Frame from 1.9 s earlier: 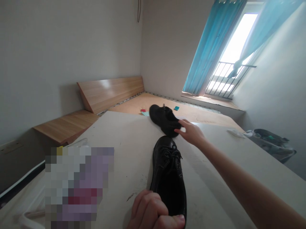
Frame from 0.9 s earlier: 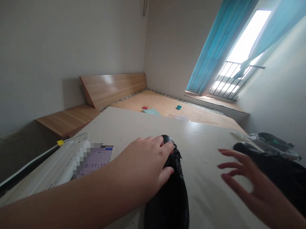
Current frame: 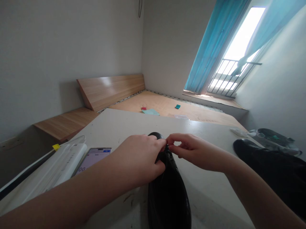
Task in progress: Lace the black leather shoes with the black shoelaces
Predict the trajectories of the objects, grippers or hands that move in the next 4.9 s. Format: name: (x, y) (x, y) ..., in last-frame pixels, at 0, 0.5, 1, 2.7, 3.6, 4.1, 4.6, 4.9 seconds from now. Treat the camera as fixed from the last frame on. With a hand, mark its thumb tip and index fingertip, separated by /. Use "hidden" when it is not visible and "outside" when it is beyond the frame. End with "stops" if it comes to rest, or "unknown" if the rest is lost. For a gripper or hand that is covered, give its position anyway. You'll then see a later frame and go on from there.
black leather shoe: (168, 184) (159, 184) (159, 183) hidden (159, 180) (163, 182) (160, 182) (160, 181)
black shoelace: (168, 148) (182, 146) (171, 151) (175, 182) (170, 134) (161, 140) (158, 166) (170, 140)
left hand: (157, 161)/(160, 157) (159, 159)/(160, 158) (170, 156)/(163, 162) (180, 133)/(167, 160) (165, 142)/(153, 153) (173, 112)/(165, 143) (164, 120)/(155, 148) (167, 142)/(164, 146)
right hand: (169, 147)/(168, 153) (192, 131)/(196, 141) (173, 145)/(169, 147) unknown

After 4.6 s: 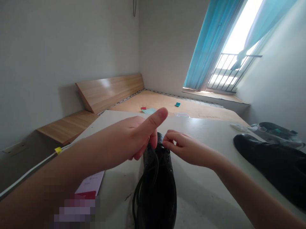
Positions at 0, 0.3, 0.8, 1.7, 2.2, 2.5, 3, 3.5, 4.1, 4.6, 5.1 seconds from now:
black leather shoe: (158, 180) (158, 179) (157, 179) (158, 181) (159, 186) (159, 186) (159, 180) stops
black shoelace: (156, 164) (166, 138) (163, 125) (161, 139) (207, 150) (178, 196) (179, 161) (174, 132) (172, 154) (170, 155) (172, 132)
left hand: (158, 120)/(151, 148) (164, 141)/(162, 145) (162, 117)/(155, 139) (166, 121)/(157, 137) (183, 125)/(175, 161) (166, 188)/(204, 210) (157, 141)/(152, 148) (160, 99)/(164, 111) (152, 137)/(163, 136) (148, 145)/(151, 148) (137, 125)/(135, 131)
right hand: (162, 141)/(168, 149) (172, 122)/(177, 140) (176, 136)/(187, 146) (170, 135)/(177, 136) (202, 143)/(204, 162) (190, 174)/(168, 152) (163, 144)/(166, 149) (166, 136)/(168, 147) (177, 134)/(175, 141) (173, 141)/(182, 148) (178, 128)/(183, 137)

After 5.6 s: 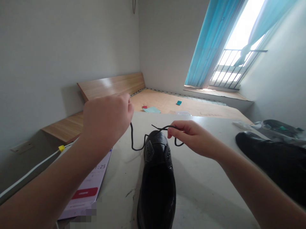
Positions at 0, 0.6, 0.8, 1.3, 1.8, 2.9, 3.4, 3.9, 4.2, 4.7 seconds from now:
black leather shoe: (158, 178) (158, 178) (158, 178) (158, 182) (149, 184) (156, 186) (160, 190) (165, 183) (165, 187) (163, 189)
black shoelace: (165, 128) (180, 166) (206, 137) (198, 195) stops
black insole: hidden hidden hidden hidden hidden hidden hidden (192, 109) (179, 147) (172, 153)
left hand: (127, 103)/(125, 110) (171, 137)/(180, 141) (170, 146)/(169, 137) (155, 158)/(158, 152) (154, 150)/(154, 153) (142, 165)/(146, 155) (145, 160)/(157, 150) (152, 166)/(163, 151) (160, 182)/(163, 155) (162, 163)/(154, 161)
right hand: (167, 128)/(168, 140) (178, 125)/(173, 147) (221, 89)/(216, 116) (180, 158)/(179, 150) unknown

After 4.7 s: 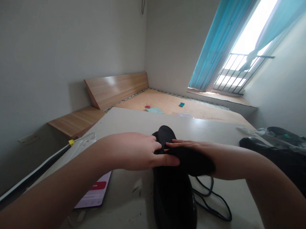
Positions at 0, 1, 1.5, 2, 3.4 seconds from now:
black leather shoe: (173, 186) (165, 194) (163, 193) (164, 192) (165, 191)
black shoelace: (208, 195) (208, 195) (208, 195) (208, 195) (211, 166)
black insole: (182, 153) (177, 177) (176, 174) (174, 174) (173, 169)
left hand: (173, 161)/(163, 159) (165, 162)/(169, 164) (158, 163)/(173, 160) (161, 163)/(175, 163) (158, 156)/(164, 149)
right hand: (184, 166)/(166, 147) (192, 167)/(175, 175) (184, 150)/(179, 141) (197, 178)/(192, 142) (208, 161)/(200, 156)

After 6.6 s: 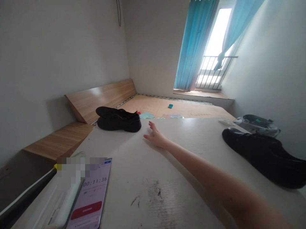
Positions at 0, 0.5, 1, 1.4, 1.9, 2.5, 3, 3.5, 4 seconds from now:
black leather shoe: (263, 157) (263, 156) (247, 160) (169, 190) (161, 200) (160, 191) (160, 192) (160, 193) (158, 196)
black shoelace: (250, 136) (256, 136) (243, 137) (161, 154) (161, 156) (171, 147) (171, 143) (165, 142) (159, 155)
right hand: (144, 136)/(149, 122) (274, 156)/(279, 155) (258, 169)/(270, 170) (171, 214)/(187, 226) (171, 148)/(163, 145) (182, 134)/(180, 141) (184, 141)/(183, 145) (175, 147)/(173, 152) (172, 152)/(167, 156)

